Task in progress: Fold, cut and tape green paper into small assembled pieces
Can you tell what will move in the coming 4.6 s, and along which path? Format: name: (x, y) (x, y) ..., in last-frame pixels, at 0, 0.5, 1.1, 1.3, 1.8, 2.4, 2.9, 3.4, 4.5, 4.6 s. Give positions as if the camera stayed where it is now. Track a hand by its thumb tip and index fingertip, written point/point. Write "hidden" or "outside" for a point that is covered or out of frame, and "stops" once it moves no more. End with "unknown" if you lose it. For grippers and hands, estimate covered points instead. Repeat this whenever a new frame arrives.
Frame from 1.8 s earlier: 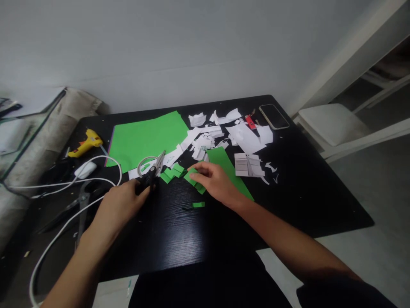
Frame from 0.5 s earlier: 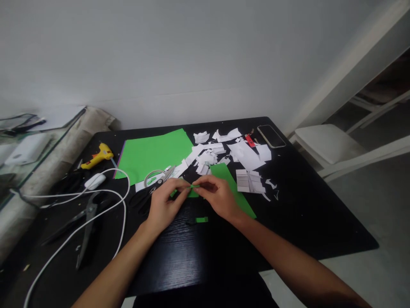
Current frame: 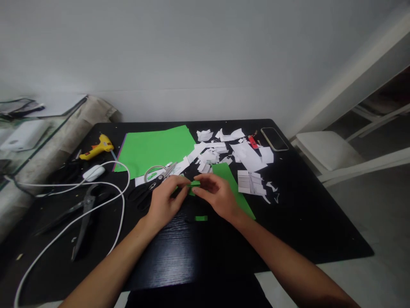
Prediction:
left hand: (187, 186)/(189, 185) (191, 186)/(188, 174) (188, 185)/(188, 184) (191, 187)/(190, 184) (188, 183)/(188, 178) (188, 184)/(191, 182) (189, 184)/(189, 180) (189, 187)/(192, 185) stops

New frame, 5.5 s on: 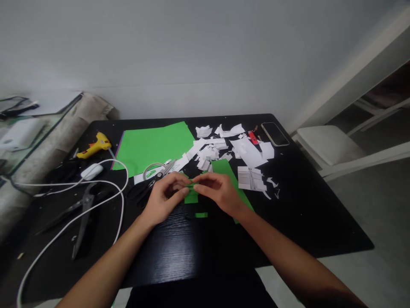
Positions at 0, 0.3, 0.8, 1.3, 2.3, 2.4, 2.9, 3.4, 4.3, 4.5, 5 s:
creased green paper strip: (191, 190) (193, 190) (191, 184) (189, 183) (192, 184) (192, 184) (193, 182) stops
left hand: (188, 188)/(190, 185) (190, 184)/(187, 181) (191, 186)/(192, 183) (185, 182)/(183, 180) (181, 186)/(182, 189) (182, 186)/(182, 189) (192, 188)/(189, 186) (190, 185)/(185, 182) (184, 175)/(182, 178) (186, 176)/(182, 176) (186, 175)/(175, 176)
right hand: (192, 188)/(192, 183) (192, 185)/(194, 180) (191, 186)/(194, 182) (195, 176)/(191, 181) (194, 184)/(199, 176) (193, 183)/(201, 179) (193, 185)/(202, 181) (192, 185)/(200, 183) (195, 179)/(199, 174) (195, 178)/(199, 174) (199, 176)/(197, 171)

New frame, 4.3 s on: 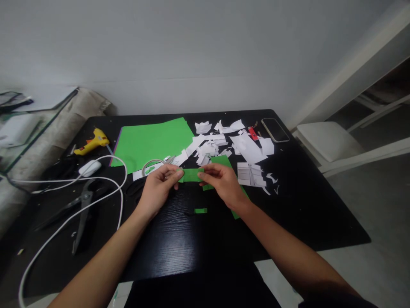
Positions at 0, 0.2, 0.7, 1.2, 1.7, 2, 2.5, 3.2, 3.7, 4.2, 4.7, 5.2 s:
left hand: (184, 172)/(181, 174) (185, 172)/(181, 173) (185, 171)/(174, 172) (184, 171)/(181, 175) (189, 177)/(183, 168) (189, 177)/(183, 168) (190, 179)/(183, 169) (195, 183)/(189, 175) (196, 183)/(189, 174) (195, 184)/(189, 175) (197, 188)/(191, 176) (191, 180)/(189, 178)

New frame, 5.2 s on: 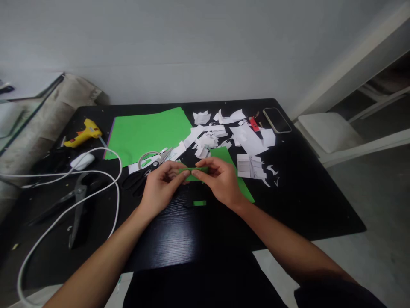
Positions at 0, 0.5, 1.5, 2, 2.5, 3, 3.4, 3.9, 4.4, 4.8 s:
black-handled scissors: (146, 171) (146, 171) (146, 171) (146, 171) (146, 171) (146, 171) (146, 171) (146, 171) (148, 167) (153, 165)
creased green paper strip: (192, 170) (193, 171) (189, 184) (192, 183) (192, 183) (190, 183) (190, 184) (191, 184) (182, 188) (188, 182)
small narrow green paper piece: (199, 203) (199, 203) (199, 203) (200, 215) (204, 219) (208, 223) stops
left hand: (189, 173)/(187, 171) (188, 172)/(187, 170) (183, 186)/(184, 188) (178, 201)/(194, 190) (178, 201)/(195, 187) (180, 201)/(194, 187) (181, 201)/(195, 186) (177, 204)/(195, 186) (160, 170)/(160, 159) (158, 173)/(155, 169)
right hand: (190, 171)/(196, 166) (188, 174)/(194, 169) (193, 190)/(190, 194) (194, 201)/(186, 192) (198, 200)/(190, 190) (195, 195)/(190, 187) (195, 195)/(192, 189) (194, 195)/(189, 186) (189, 184)/(189, 187) (191, 176)/(189, 182)

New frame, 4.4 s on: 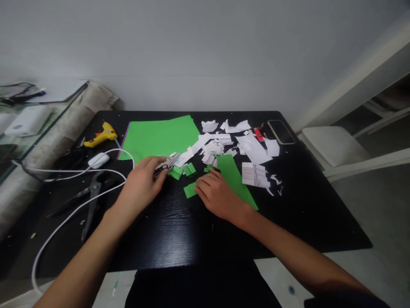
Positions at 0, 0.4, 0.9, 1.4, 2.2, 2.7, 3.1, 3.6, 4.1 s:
black-handled scissors: (160, 169) (163, 168) (163, 166) (172, 172) (178, 165) (154, 180) (154, 179) (178, 151) (182, 159)
creased green paper strip: (191, 190) (202, 182) stops
white tape roll: (160, 163) (160, 163) (161, 159) (172, 160) (196, 173) (204, 168) (204, 171) (210, 165) (212, 163)
left hand: (169, 172)/(170, 163) (166, 176)/(164, 171) (166, 172)/(162, 167) (178, 178)/(175, 173) (187, 178)/(186, 172) (162, 184)/(163, 171) (167, 184)/(164, 176) (175, 165)/(182, 152) (191, 175)/(185, 158)
right hand: (195, 187)/(195, 191) (198, 181)/(196, 186) (197, 178)/(195, 177) (204, 158)/(201, 160) (188, 189)/(192, 155) (198, 183)/(200, 152) (200, 177)/(199, 152) (204, 185)/(208, 146) (208, 171)/(210, 149)

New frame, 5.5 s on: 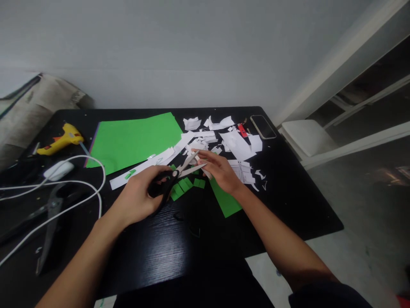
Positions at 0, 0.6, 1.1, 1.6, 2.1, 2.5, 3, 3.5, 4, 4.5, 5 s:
black-handled scissors: (174, 175) (172, 173) (174, 172) (173, 171) (175, 173) (175, 172) (175, 173) (161, 167) (162, 176) stops
white tape roll: (203, 165) (202, 165) (210, 160) (202, 158) (201, 158) (202, 158) (204, 156) (203, 160) stops
left hand: (167, 190)/(173, 172) (168, 188)/(170, 171) (175, 188)/(172, 174) (170, 185)/(170, 168) (166, 188)/(171, 169) (165, 188)/(169, 167) (163, 188)/(168, 166) (154, 184)/(156, 161) (145, 190)/(156, 173) stops
right hand: (196, 162)/(189, 151) (195, 166)/(193, 147) (200, 155)/(206, 167) (201, 161)/(194, 162) (199, 164)/(190, 157) (198, 164)/(191, 157) (196, 167)/(197, 152) (193, 168)/(195, 157) (192, 171)/(192, 158) (192, 175)/(194, 164) (191, 176)/(197, 165)

